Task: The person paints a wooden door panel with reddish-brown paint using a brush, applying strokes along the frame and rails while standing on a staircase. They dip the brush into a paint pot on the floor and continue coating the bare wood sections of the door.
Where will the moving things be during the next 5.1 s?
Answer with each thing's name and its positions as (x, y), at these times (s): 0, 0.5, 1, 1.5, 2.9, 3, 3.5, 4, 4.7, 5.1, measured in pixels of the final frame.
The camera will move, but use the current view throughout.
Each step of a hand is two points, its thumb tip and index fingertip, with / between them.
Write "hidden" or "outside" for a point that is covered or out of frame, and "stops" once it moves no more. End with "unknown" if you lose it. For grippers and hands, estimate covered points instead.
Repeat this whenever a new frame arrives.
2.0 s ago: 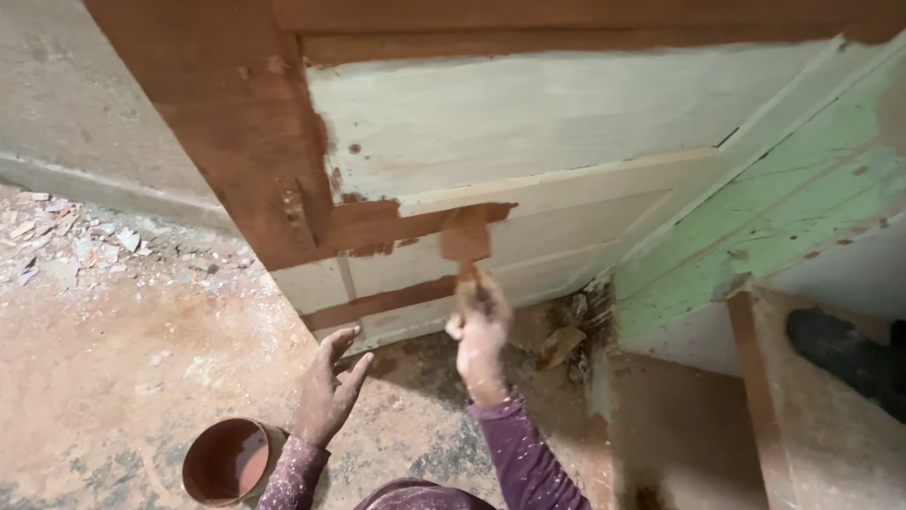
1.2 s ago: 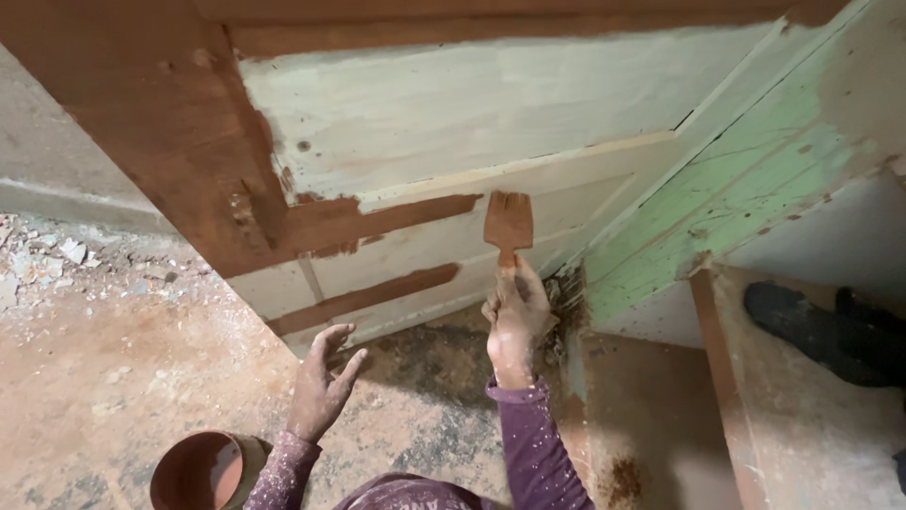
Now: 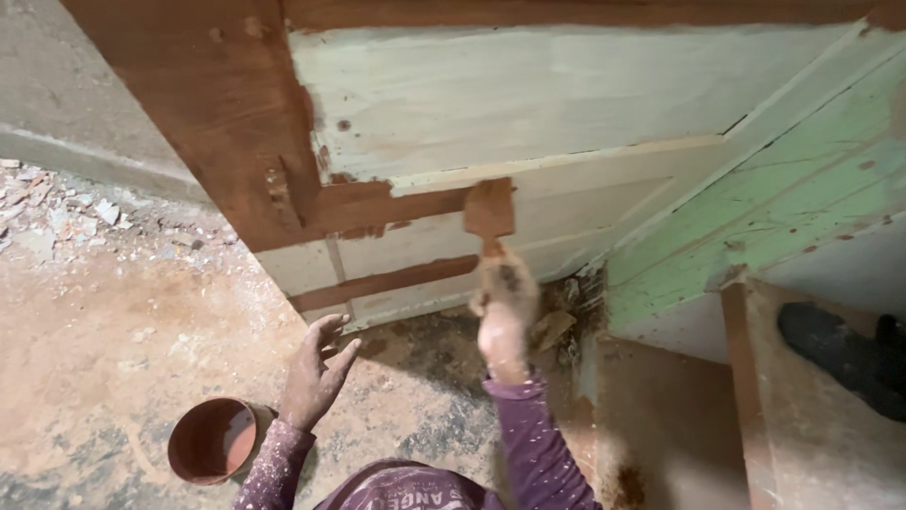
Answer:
flat paintbrush coated in reddish-brown paint: (490, 231) (398, 251) (488, 224) (406, 229) (384, 254) (383, 256) (388, 270) (427, 231) (416, 234) (410, 218)
left hand: (355, 344)/(339, 318) (378, 338)/(364, 310) (372, 329)/(360, 302) (364, 330)/(352, 303) (368, 341)/(354, 318) (369, 341)/(357, 319) (370, 338)/(361, 315) (384, 330)/(376, 308) (372, 325)/(364, 304) (364, 325)/(355, 303)
right hand: (490, 269)/(499, 249) (417, 291)/(420, 263) (491, 260)/(497, 238) (417, 278)/(421, 250) (396, 295)/(399, 273) (394, 297)/(396, 277) (401, 303)/(404, 282) (432, 279)/(439, 254) (419, 274)/(428, 249) (413, 264)/(420, 242)

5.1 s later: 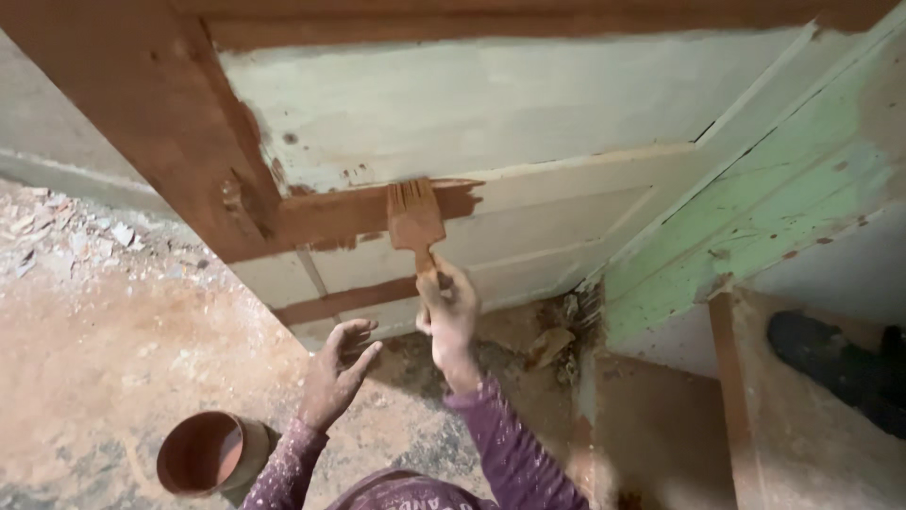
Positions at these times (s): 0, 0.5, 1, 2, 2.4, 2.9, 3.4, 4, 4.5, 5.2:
flat paintbrush coated in reddish-brown paint: (419, 241) (423, 264) (438, 235) (465, 272) (499, 221) (516, 223) (525, 219) (501, 258) (489, 265) (500, 235)
left hand: (375, 348)/(367, 326) (375, 337)/(367, 312) (389, 344)/(380, 320) (393, 344)/(384, 321) (405, 342)/(397, 317) (415, 350)/(408, 328) (412, 354)/(404, 330) (422, 345)/(415, 320) (419, 354)/(411, 330) (417, 356)/(407, 332)
right hand: (423, 286)/(429, 265) (431, 284)/(435, 270) (441, 281)/(446, 262) (469, 302)/(470, 278) (496, 282)/(504, 256) (517, 281)/(523, 258) (521, 274)/(530, 243) (506, 305)/(510, 270) (497, 297)/(500, 268) (498, 293)/(507, 266)

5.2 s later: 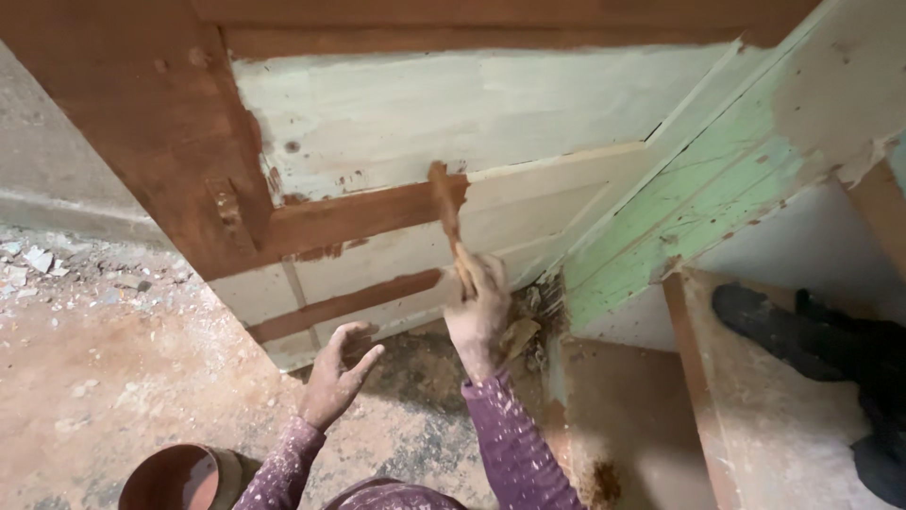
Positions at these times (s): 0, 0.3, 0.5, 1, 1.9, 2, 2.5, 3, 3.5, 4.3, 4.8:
flat paintbrush coated in reddish-brown paint: (452, 228) (448, 246) (425, 264) (449, 250) (422, 263) (480, 247) (473, 261) (475, 268) (448, 272) (356, 272) (409, 271)
left hand: (378, 351)/(366, 329) (373, 354)/(362, 331) (375, 353)/(366, 330) (347, 365)/(337, 342) (340, 362)/(331, 339) (334, 363)/(323, 340) (319, 369)/(307, 349) (309, 376)/(299, 355) (310, 388)/(295, 365) (307, 355)/(294, 333) (307, 361)/(294, 338)
right hand: (454, 283)/(460, 257) (454, 294)/(459, 268) (438, 297)/(439, 274) (449, 299)/(450, 274) (429, 296)/(432, 284) (473, 288)/(480, 267) (462, 302)/(471, 269) (460, 294)/(467, 274) (437, 309)/(447, 284) (373, 315)/(370, 290) (411, 313)/(416, 291)

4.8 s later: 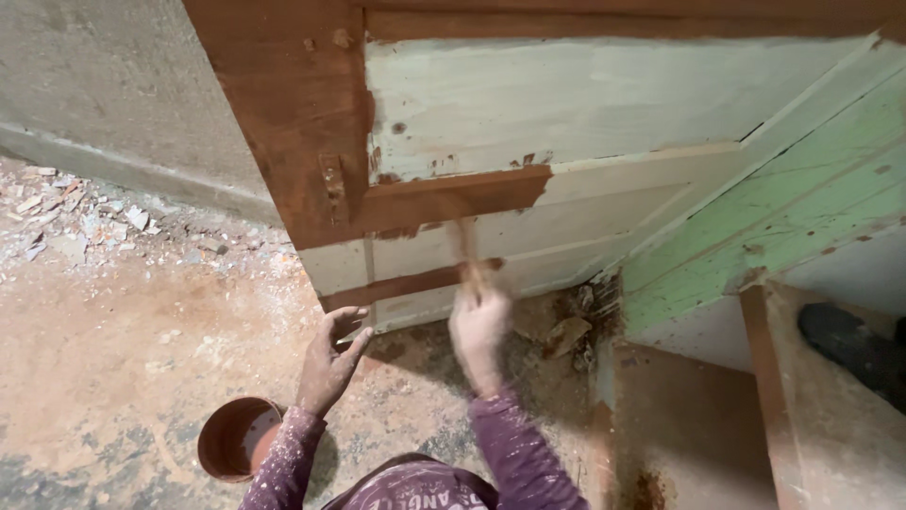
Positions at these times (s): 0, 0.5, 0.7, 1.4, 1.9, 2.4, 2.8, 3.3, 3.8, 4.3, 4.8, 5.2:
flat paintbrush coated in reddish-brown paint: (469, 255) (449, 253) (469, 250) (435, 217) (439, 230) (434, 216) (535, 257) (441, 269) (373, 277) (398, 246) (416, 273) (304, 302)
left hand: (368, 333)/(357, 311) (365, 339)/(354, 318) (364, 342)/(354, 321) (366, 348)/(354, 329) (373, 343)/(360, 324) (378, 347)/(365, 328) (357, 355)/(340, 332) (378, 360)/(364, 333) (363, 371)/(348, 347) (364, 366)/(350, 343) (362, 355)/(367, 338) (327, 333)/(338, 332)
right hand: (468, 296)/(473, 276) (453, 293)/(459, 266) (495, 282)/(505, 258) (469, 231)/(472, 211) (479, 241)/(478, 222) (474, 236)/(474, 216) (547, 287)/(556, 275) (452, 317)/(457, 295) (406, 334)/(412, 310) (438, 284)/(446, 250) (452, 328)/(459, 309) (378, 380)/(385, 350)

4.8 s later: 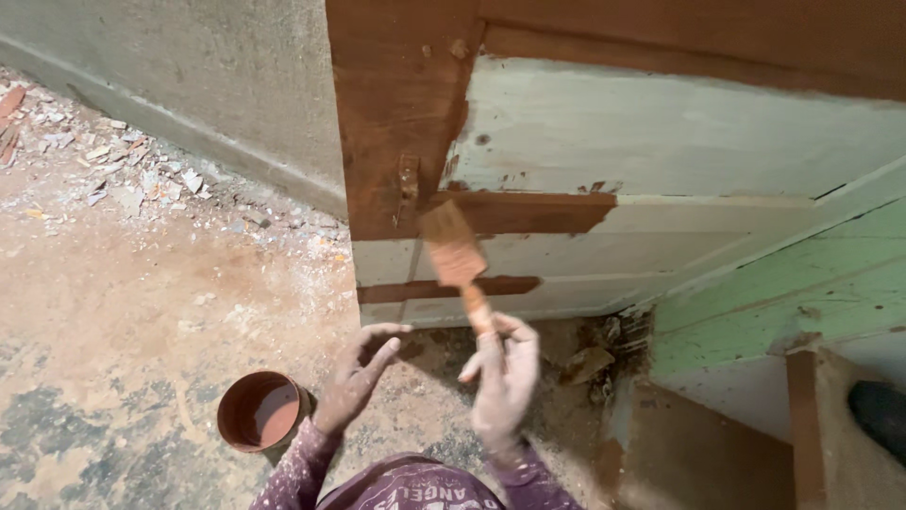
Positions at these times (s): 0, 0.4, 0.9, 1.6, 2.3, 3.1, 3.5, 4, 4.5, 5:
flat paintbrush coated in reddish-brown paint: (463, 275) (351, 285) (355, 240) (346, 190) (315, 160) (376, 352) (422, 351) (444, 296) (431, 294) (504, 274)
left hand: (395, 346)/(401, 330) (368, 319)/(377, 320) (355, 276)/(363, 280) (341, 257)/(359, 255) (310, 215)/(332, 236) (374, 388)/(381, 387) (418, 401)/(416, 370) (397, 404)/(391, 377) (408, 416)/(398, 384) (408, 416)/(393, 373)
right hand: (491, 335)/(499, 318) (409, 373)/(419, 345) (410, 380)/(426, 351) (410, 371)/(427, 348) (423, 372)/(439, 347) (400, 395)/(403, 380) (425, 377)/(410, 380) (461, 331)/(451, 339) (435, 325)/(424, 328) (487, 293)/(505, 259)

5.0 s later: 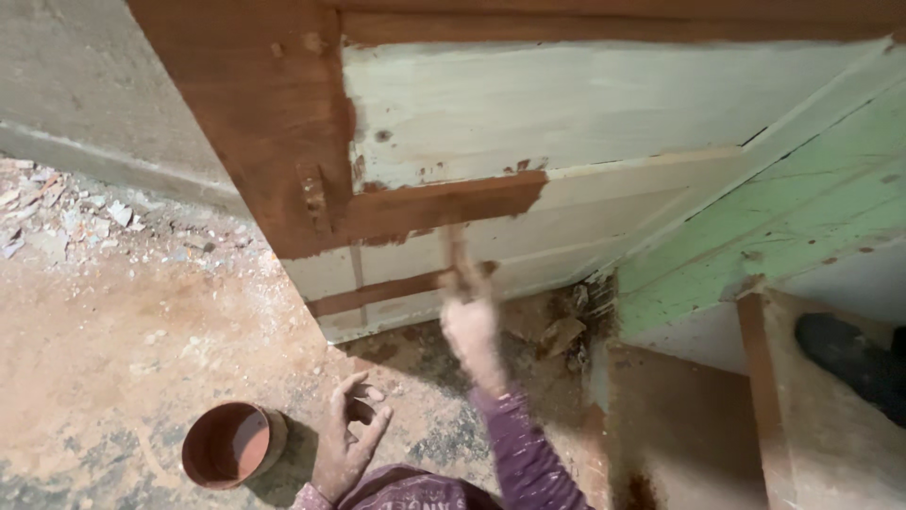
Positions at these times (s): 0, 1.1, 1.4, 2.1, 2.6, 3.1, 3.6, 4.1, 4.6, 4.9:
flat paintbrush coated in reddish-brown paint: (459, 258) (516, 283) (465, 301) (485, 336) (475, 350) (480, 389) (503, 349) (465, 312) (473, 271) (507, 272)
left hand: (387, 414)/(365, 374) (364, 430)/(344, 386) (322, 437)/(301, 390) (374, 402)/(355, 363) (377, 410)/(363, 372) (345, 400)/(335, 364) (369, 384)/(358, 358) (389, 386)/(373, 359) (434, 340)/(420, 307) (402, 345)/(389, 312)
right hand: (444, 280)/(458, 243) (508, 309)/(521, 282) (454, 338)/(472, 304) (478, 380)/(497, 349) (469, 392)/(492, 357) (476, 434)/(491, 407) (502, 396)/(516, 370) (475, 354)/(475, 325) (492, 302)/(484, 280) (504, 300)/(505, 279)

